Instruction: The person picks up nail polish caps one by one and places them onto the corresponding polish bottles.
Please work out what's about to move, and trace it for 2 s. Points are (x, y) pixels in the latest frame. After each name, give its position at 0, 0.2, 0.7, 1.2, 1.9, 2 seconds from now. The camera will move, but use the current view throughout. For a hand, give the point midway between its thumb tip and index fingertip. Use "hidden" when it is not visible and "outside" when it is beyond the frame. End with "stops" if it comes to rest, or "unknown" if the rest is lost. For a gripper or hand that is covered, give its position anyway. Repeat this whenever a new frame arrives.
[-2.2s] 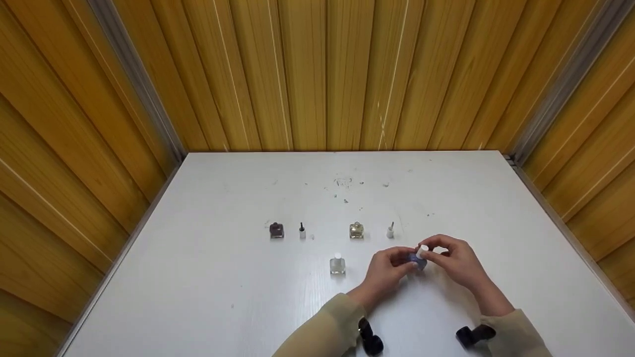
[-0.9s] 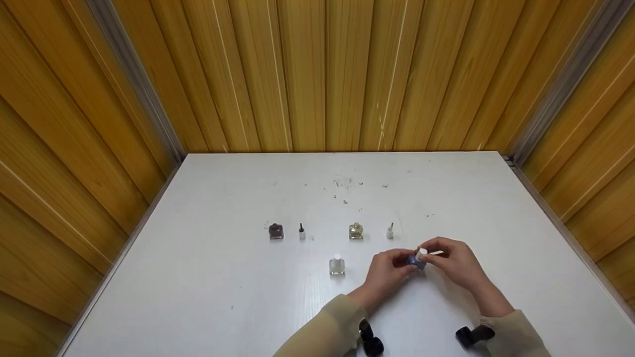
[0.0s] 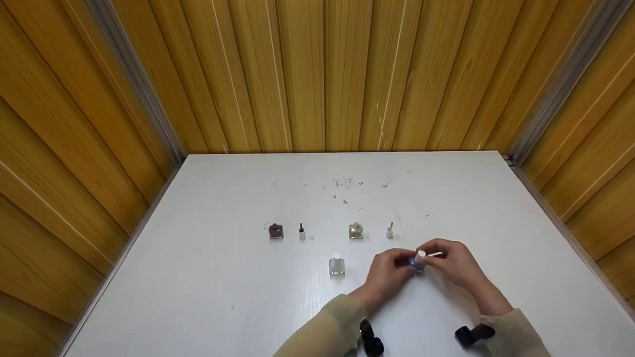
left hand: (420, 264) (420, 264) (422, 264) (422, 263) (408, 242) (390, 231)
right hand: (422, 259) (422, 258) (423, 258) (423, 257) (431, 229) (421, 225)

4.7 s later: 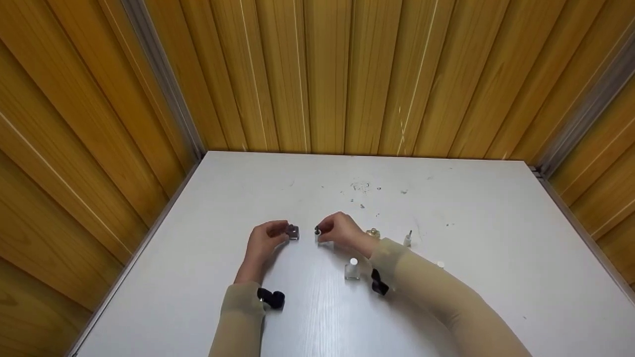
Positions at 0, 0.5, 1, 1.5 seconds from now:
white cap with dark brush: (319, 236) (319, 236) (319, 235) (323, 223)

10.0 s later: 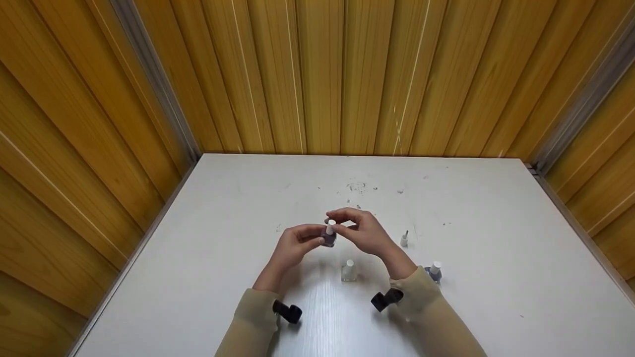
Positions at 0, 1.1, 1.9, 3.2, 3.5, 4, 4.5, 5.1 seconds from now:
white cap with dark brush: (330, 226) (331, 229) (330, 228) (330, 226) (328, 227) (322, 230) stops
right hand: (334, 225) (334, 228) (334, 227) (334, 227) (331, 229) (325, 232) stops

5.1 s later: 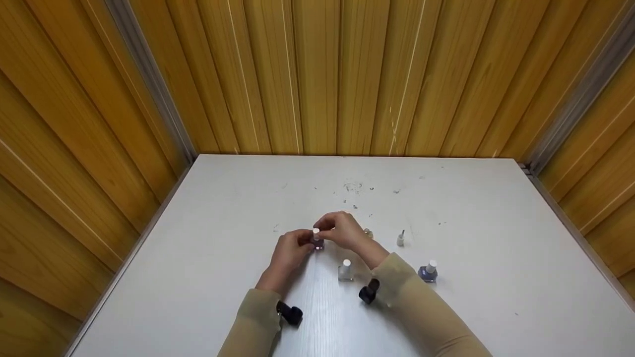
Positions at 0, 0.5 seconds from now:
right hand: (320, 235) (334, 222)

